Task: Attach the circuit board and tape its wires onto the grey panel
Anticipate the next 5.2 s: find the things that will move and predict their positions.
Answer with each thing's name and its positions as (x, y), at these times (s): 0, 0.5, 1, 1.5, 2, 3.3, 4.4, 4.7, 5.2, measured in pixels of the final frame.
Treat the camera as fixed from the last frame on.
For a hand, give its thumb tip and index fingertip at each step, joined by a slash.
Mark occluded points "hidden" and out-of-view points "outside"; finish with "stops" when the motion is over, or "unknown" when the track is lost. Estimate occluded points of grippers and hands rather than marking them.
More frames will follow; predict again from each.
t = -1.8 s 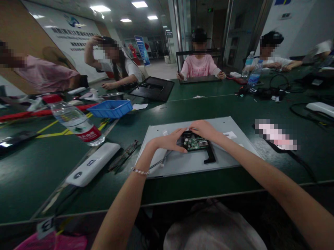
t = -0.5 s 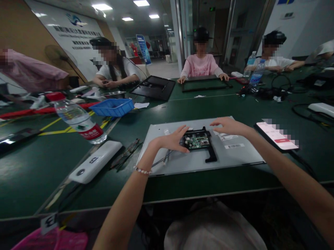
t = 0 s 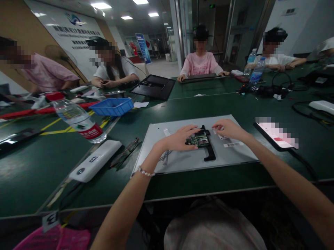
long white tape strip: (166, 133) (166, 133) (166, 133) (166, 133) (166, 133) (173, 147) (176, 151) (174, 151) (173, 147)
white flat ribbon cable: (219, 134) (217, 136) (217, 140) (215, 141) (216, 137) (213, 141) stops
left hand: (196, 149)/(202, 130) (203, 148)/(210, 135) (207, 150)/(212, 143) (206, 151)/(211, 144) (200, 142)/(204, 130) (168, 142)/(165, 144) (175, 155)/(169, 151) (174, 154)/(169, 151) (170, 141)/(169, 138)
right hand: (217, 132)/(212, 129) (215, 135)/(213, 135) (212, 141)/(210, 140) (213, 141)/(210, 141) (213, 135)/(211, 135) (210, 136)/(208, 138) (212, 134)/(210, 136) (212, 134)/(210, 136) (214, 137)/(211, 137)

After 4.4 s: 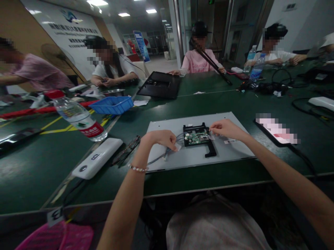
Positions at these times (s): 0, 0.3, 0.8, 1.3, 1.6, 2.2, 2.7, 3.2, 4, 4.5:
long white tape strip: (177, 147) (175, 146) (174, 143) (169, 137) (171, 134) hidden hidden (169, 129) stops
white flat ribbon cable: (214, 135) (214, 134) (216, 136) (216, 135) (217, 132) (221, 131) stops
left hand: (176, 151)/(170, 148) (175, 150)/(170, 148) (171, 138)/(170, 135) (163, 134)/(165, 135) (166, 130)/(168, 131) (189, 126)/(188, 123) (191, 122)/(191, 124) (213, 121)/(211, 122) (195, 137)/(193, 118) (195, 136)/(195, 124)
right hand: (212, 131)/(210, 133) (213, 131)/(211, 133) (215, 134)/(212, 134) (214, 138)/(212, 138) (218, 131)/(218, 132) (219, 125)/(218, 124) (220, 125)/(218, 126) (221, 125)/(219, 126) (217, 130)/(215, 129) (217, 129)/(215, 127)

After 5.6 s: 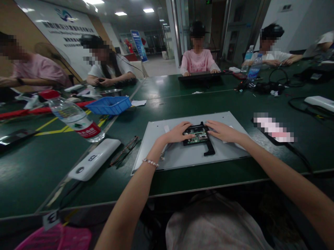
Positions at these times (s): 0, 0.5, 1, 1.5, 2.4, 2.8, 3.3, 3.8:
small white tape piece: hidden hidden (209, 122) (205, 121) (199, 123) stops
left hand: (194, 136)/(193, 125) (194, 137)/(194, 125) (194, 136)/(194, 125) (194, 137)/(194, 125) (194, 137)/(194, 125) (194, 137)/(194, 124) (196, 129)/(198, 122) (205, 136)/(207, 130)
right hand: (209, 133)/(204, 125) (209, 128)/(205, 124) (212, 122)/(210, 123) (207, 120)/(205, 121) (199, 125)/(196, 127) (201, 122)/(198, 123) (220, 126)/(218, 125) (218, 130)/(214, 130)

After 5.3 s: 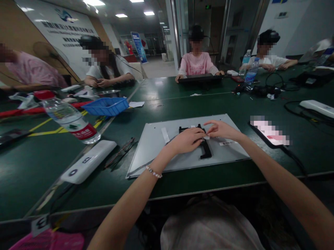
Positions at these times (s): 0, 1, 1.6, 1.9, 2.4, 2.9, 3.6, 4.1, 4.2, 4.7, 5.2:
long white tape strip: (165, 135) (165, 135) (165, 135) (165, 135) (165, 135) (165, 135) (165, 134) (165, 134) (164, 134) (169, 145) hidden
white flat ribbon cable: (210, 137) (208, 136) (203, 135) (205, 132) (209, 138) stops
left hand: (202, 141)/(208, 139) (203, 144)/(209, 140) (190, 132)/(194, 130) (190, 130)/(195, 129) (205, 143)/(208, 141) (205, 145)/(207, 141) (170, 124)/(167, 122) (163, 130)/(164, 130) (163, 127)/(163, 127) (164, 138)/(163, 134) (174, 147)/(171, 148)
right hand: (209, 136)/(203, 126) (209, 137)/(202, 130) (205, 133)/(203, 132) (209, 134)/(206, 133) (210, 138)/(207, 138) (209, 138)/(206, 138) (209, 134)/(206, 134) stops

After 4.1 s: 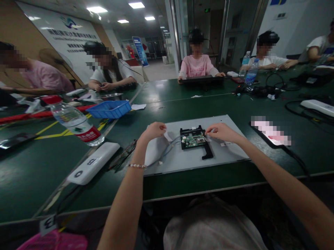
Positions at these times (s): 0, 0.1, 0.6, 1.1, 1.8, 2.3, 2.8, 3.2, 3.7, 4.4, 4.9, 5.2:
long white tape strip: (167, 135) (166, 136) (171, 146) hidden hidden hidden (168, 141) (170, 138) hidden hidden hidden hidden
white flat ribbon cable: (210, 138) (210, 138) (210, 139) (210, 139) (211, 137) (210, 138) (211, 139) (218, 135) stops
small white tape piece: (193, 128) (193, 128) (193, 128) (193, 128) (193, 128) (193, 128) (193, 128) (193, 128) (195, 126) (203, 124) hidden hidden
left hand: (165, 131)/(166, 131) (165, 128)/(165, 129) (166, 139)/(165, 136) (176, 148)/(173, 149) (176, 149)/(172, 141) (178, 149)/(169, 137) (175, 153)/(176, 152) (164, 144)/(166, 146) (175, 137)/(170, 139) (180, 129)/(181, 129) stops
right hand: (209, 134)/(206, 135) (209, 134)/(206, 135) (210, 135)/(206, 136) (209, 135)/(206, 137) (211, 134)/(209, 136) (210, 135)/(207, 133) (210, 141)/(207, 138) (217, 133)/(216, 131) (195, 130)/(192, 128) (206, 124)/(202, 125) (204, 127)/(201, 127) (204, 126)/(202, 127)

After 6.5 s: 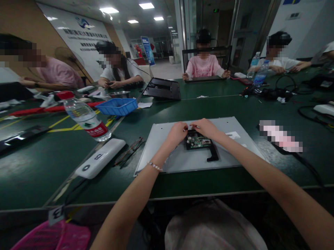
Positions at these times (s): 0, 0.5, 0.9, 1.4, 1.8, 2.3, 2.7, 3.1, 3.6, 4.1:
white flat ribbon cable: (225, 137) (225, 137) (225, 137) (224, 136) (220, 135) (216, 140) stops
left hand: (185, 130)/(189, 130) (185, 130)/(188, 130) (187, 128)/(189, 127) (196, 133)/(199, 131) (198, 132)/(202, 130) (210, 144)/(215, 140) (211, 147)/(215, 143) (207, 139)/(211, 134) (173, 133)/(176, 130) (174, 132)/(175, 132)
right hand: (195, 127)/(190, 127) (196, 130)/(190, 130) (210, 127)/(205, 126) (224, 136)/(220, 134) (220, 135)/(216, 132) (216, 140)/(214, 139) (218, 141)/(215, 139) (216, 138)/(214, 139) (214, 135)/(213, 138) (212, 134)/(210, 136)

